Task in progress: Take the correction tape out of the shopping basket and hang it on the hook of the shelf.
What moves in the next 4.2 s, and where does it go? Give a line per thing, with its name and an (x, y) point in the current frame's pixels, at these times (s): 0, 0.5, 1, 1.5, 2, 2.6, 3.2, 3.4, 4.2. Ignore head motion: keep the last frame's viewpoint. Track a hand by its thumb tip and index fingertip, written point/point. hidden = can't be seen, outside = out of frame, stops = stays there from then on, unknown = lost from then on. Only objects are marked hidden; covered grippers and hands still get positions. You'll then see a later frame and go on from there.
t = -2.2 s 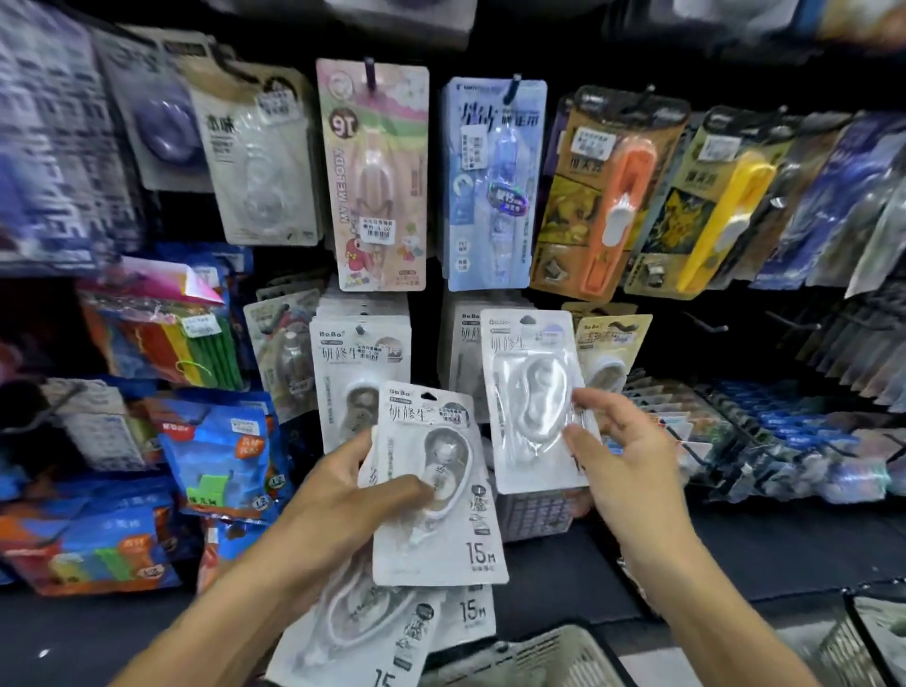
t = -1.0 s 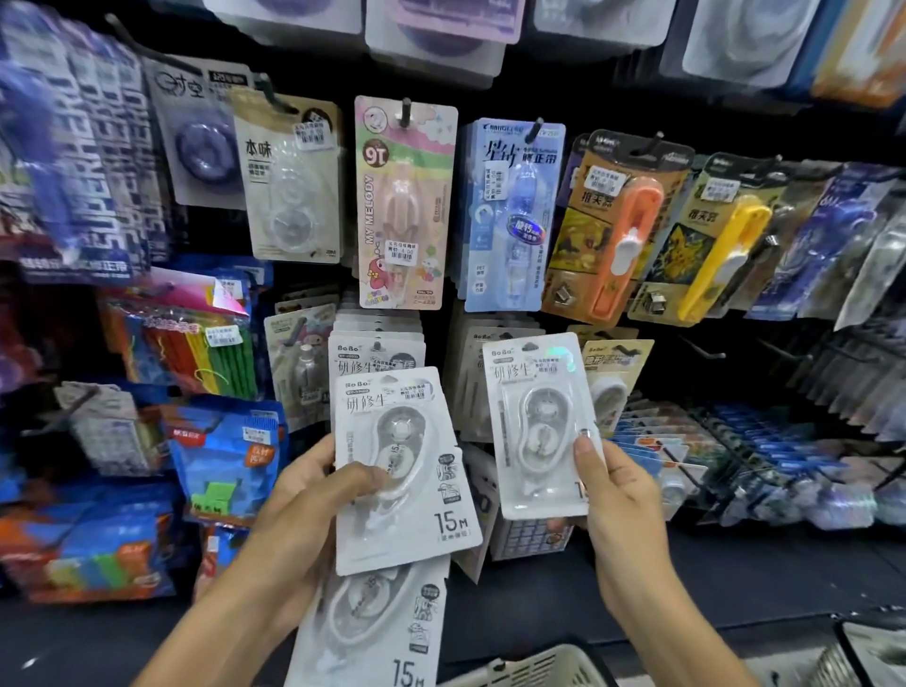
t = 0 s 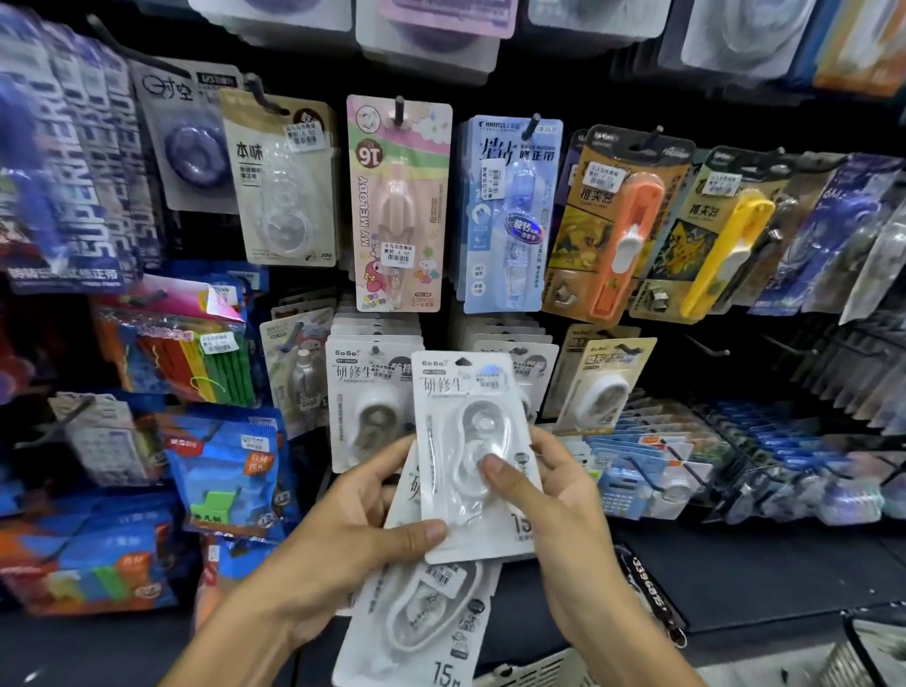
white correction tape pack: (476, 453) (529, 434) (529, 422) (545, 365) hidden hidden hidden hidden hidden
white correction tape pack: (422, 602) (372, 510) (396, 509) (489, 417) (506, 403) (481, 362) (479, 467) stops
left hand: (451, 547)/(447, 450) (370, 456)/(371, 429) (375, 450)/(375, 423) (462, 387)/(461, 365) (415, 432)/(411, 378) (408, 461)/(415, 388) (431, 673)/(444, 620) outside outside
right hand: (479, 469)/(489, 431) (534, 431)/(541, 400) (533, 430)/(542, 408) (474, 493)/(523, 407) (513, 418)/(529, 372) (474, 422)/(471, 364) outside outside outside

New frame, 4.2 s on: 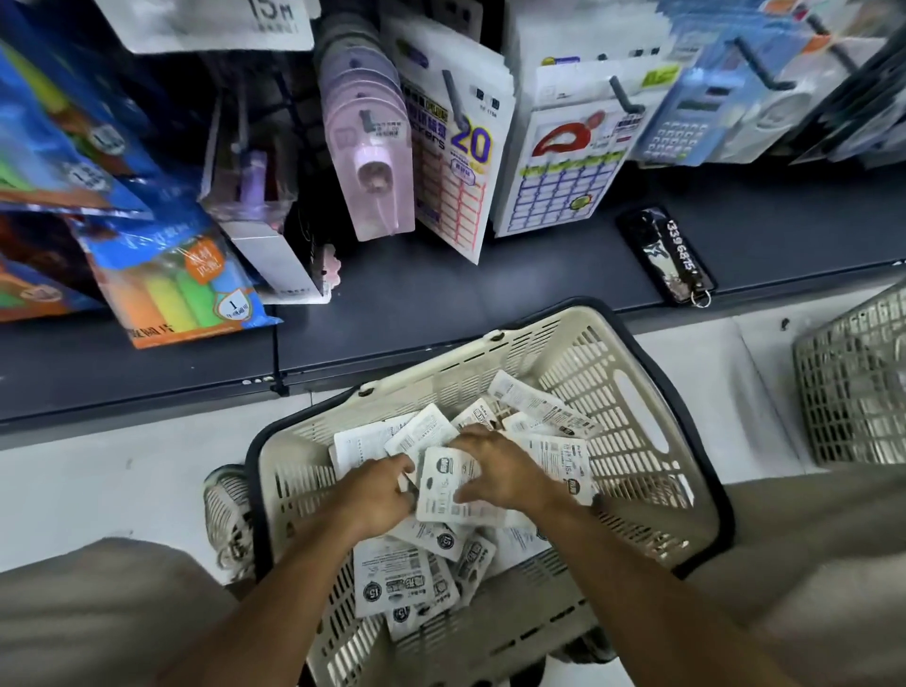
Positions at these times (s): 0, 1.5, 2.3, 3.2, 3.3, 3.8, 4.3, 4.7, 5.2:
white correction tape pack: hidden hidden (468, 457) (411, 482) (412, 484) (440, 438) (447, 347) hidden outside
white correction tape pack: hidden (442, 527) (418, 498) (397, 564) (393, 566) (397, 535) (408, 464) (447, 214) outside
yellow correction tape pack: hidden hidden hidden (483, 452) (487, 437) (478, 497) (726, 400) hidden hidden
left hand: (409, 493)/(412, 469) (470, 498)/(462, 474) (442, 457)/(445, 461) (437, 482)/(418, 463) (439, 480)/(416, 460) (466, 451)/(474, 427) (535, 317)/(449, 260) unknown
right hand: (456, 499)/(446, 442) (475, 455)/(477, 451) (495, 470)/(485, 470) (495, 464)/(494, 470) (505, 459)/(501, 465) (493, 447)/(490, 399) (621, 324)/(614, 335) outside outside

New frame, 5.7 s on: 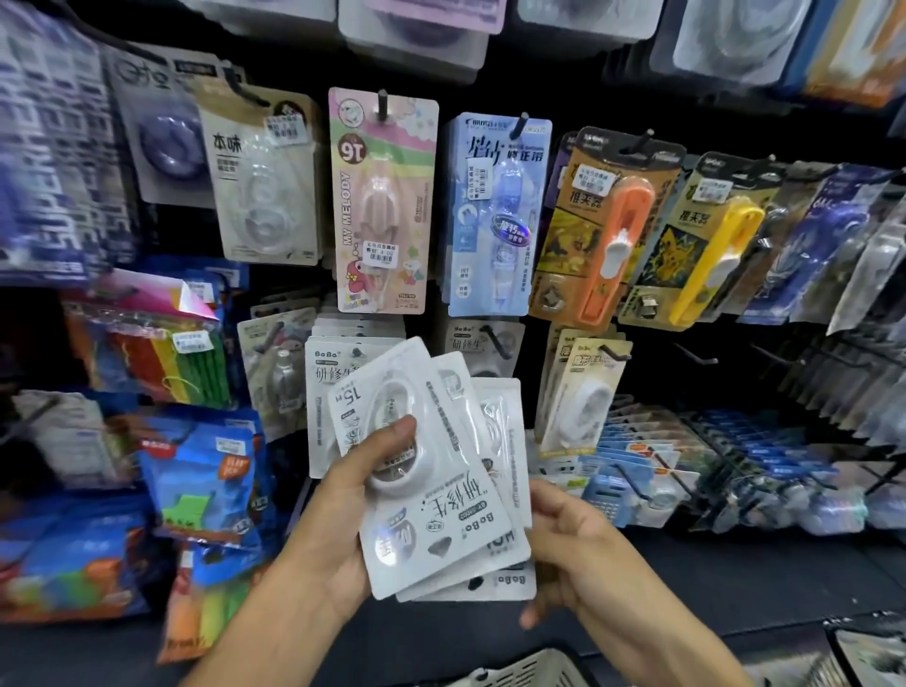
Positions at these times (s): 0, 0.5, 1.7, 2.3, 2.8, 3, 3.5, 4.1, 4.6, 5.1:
white correction tape pack: (418, 467) (425, 508) (372, 429) (391, 453) (388, 467) (395, 481) (440, 541) (350, 414) (367, 456) (377, 437)
white correction tape pack: (507, 482) (535, 483) (421, 501) (496, 429) (507, 446) (455, 398) (455, 398) (455, 398) (455, 398) hidden
white correction tape pack: (470, 453) (470, 632) (410, 625) (420, 583) (399, 586) (383, 601) (419, 473) (438, 468) (457, 474) (491, 404)
left hand: (430, 445)/(437, 423) (446, 493)/(454, 468) (437, 466)/(433, 430) (426, 452)/(410, 413) (417, 477)/(382, 407) (428, 500)/(390, 416) (455, 587)/(456, 461) (451, 495)/(435, 440) (436, 469)/(414, 421) (391, 440)/(379, 409)
right hand: (498, 521)/(479, 499) (551, 486)/(554, 458) (476, 409)/(497, 398) (553, 454)/(553, 435) (576, 461)/(555, 442) (523, 462)/(531, 416) (470, 563)/(448, 482) (463, 506)/(448, 466) (462, 491)/(471, 474) (515, 437)/(550, 410)

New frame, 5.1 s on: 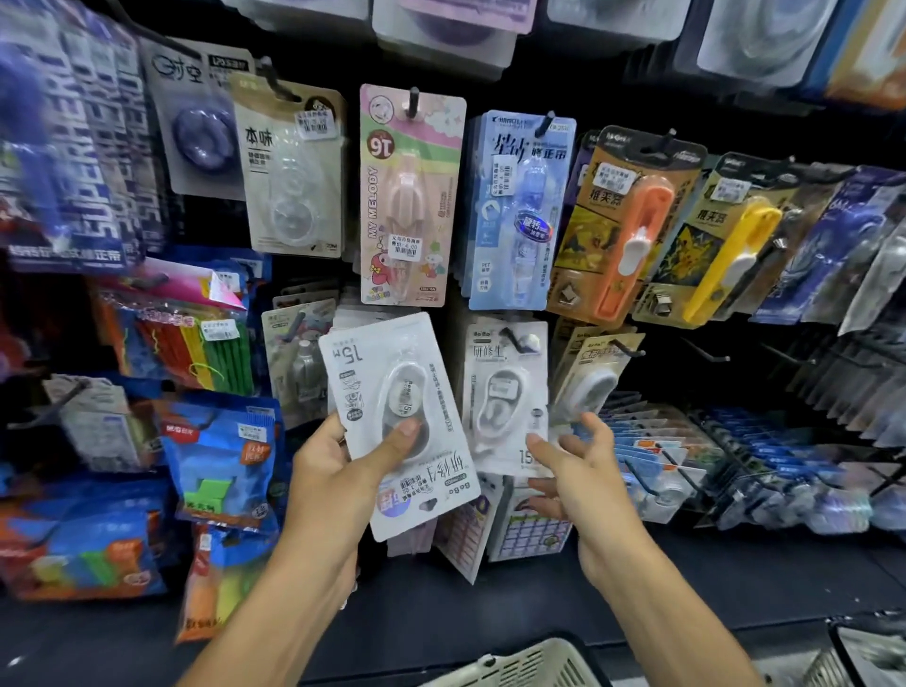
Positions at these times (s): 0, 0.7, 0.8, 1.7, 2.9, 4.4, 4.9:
white correction tape pack: (401, 425) (540, 426) (526, 425) (526, 425) (484, 401) (496, 393) hidden
white correction tape pack: (507, 397) (473, 373) (473, 373) (473, 373) hidden hidden hidden
left hand: (415, 428)/(402, 398) (438, 444)/(423, 378) (442, 439)/(426, 379) (444, 459)/(439, 447) (424, 463)/(417, 389) outside outside
right hand: (531, 429)/(564, 403) (546, 434)/(561, 406) (533, 438)/(543, 407) (541, 404)/(539, 393) (510, 337)/(512, 353) outside outside

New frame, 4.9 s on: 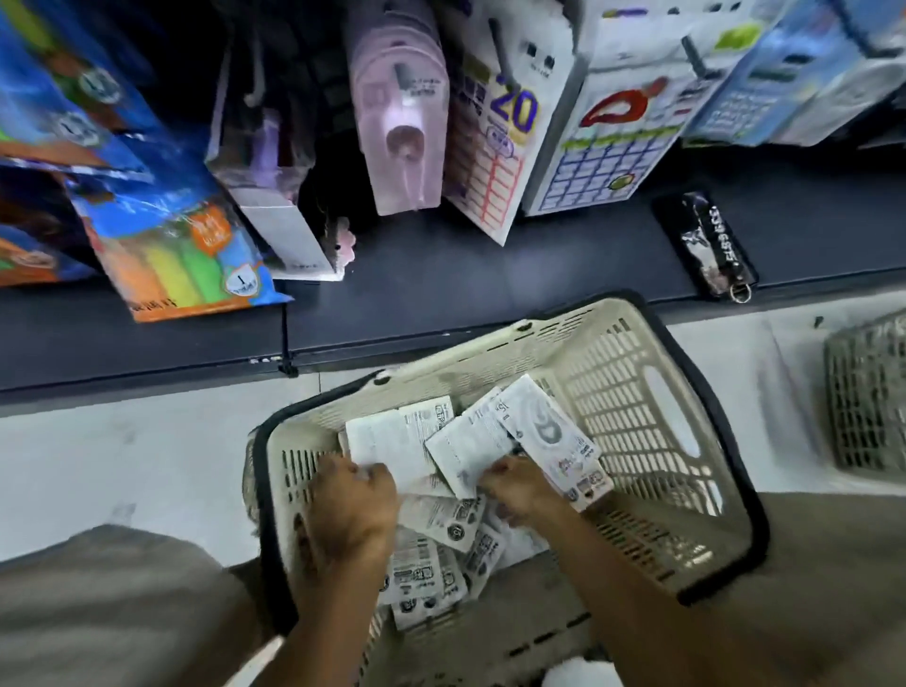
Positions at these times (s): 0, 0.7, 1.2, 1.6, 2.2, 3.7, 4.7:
yellow correction tape pack: hidden hidden hidden hidden hidden (478, 523) (495, 504)
yellow correction tape pack: hidden hidden hidden (476, 459) (419, 445) (422, 457) (409, 462)
yellow correction tape pack: hidden hidden hidden hidden hidden (421, 563) (441, 565)
left hand: (380, 463)/(363, 463) (439, 458)/(437, 468) (493, 510)/(491, 446) (487, 461)/(476, 459) (434, 475)/(393, 467) (454, 472)/(450, 479) (476, 466)/(454, 466)
right hand: (480, 482)/(485, 484) (493, 471)/(496, 449) (482, 421)/(478, 442) (484, 439)/(468, 452) (449, 436)/(448, 447) (484, 455)/(471, 475) (508, 466)/(501, 464)

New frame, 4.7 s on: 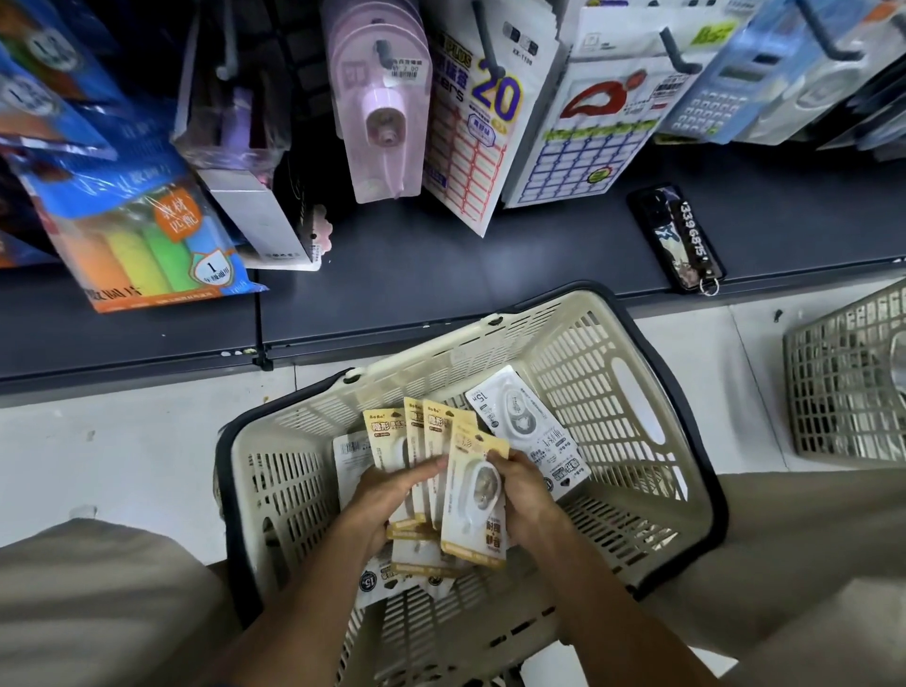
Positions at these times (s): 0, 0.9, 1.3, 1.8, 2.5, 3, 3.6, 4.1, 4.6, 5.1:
yellow correction tape pack: (476, 496) (795, 438) hidden hidden hidden hidden hidden hidden hidden hidden
yellow correction tape pack: (440, 460) (772, 507) hidden hidden hidden hidden hidden hidden hidden hidden
yellow correction tape pack: (416, 453) (537, 365) hidden hidden hidden hidden hidden hidden hidden hidden
yellow correction tape pack: (389, 456) (494, 349) hidden hidden hidden hidden hidden hidden hidden hidden
yellow correction tape pack: (422, 558) (571, 514) (579, 268) hidden hidden hidden hidden outside outside outside
left hand: (456, 458)/(434, 460) (614, 427)/(565, 352) outside unknown
right hand: (487, 459)/(481, 457) (760, 374)/(809, 290) unknown

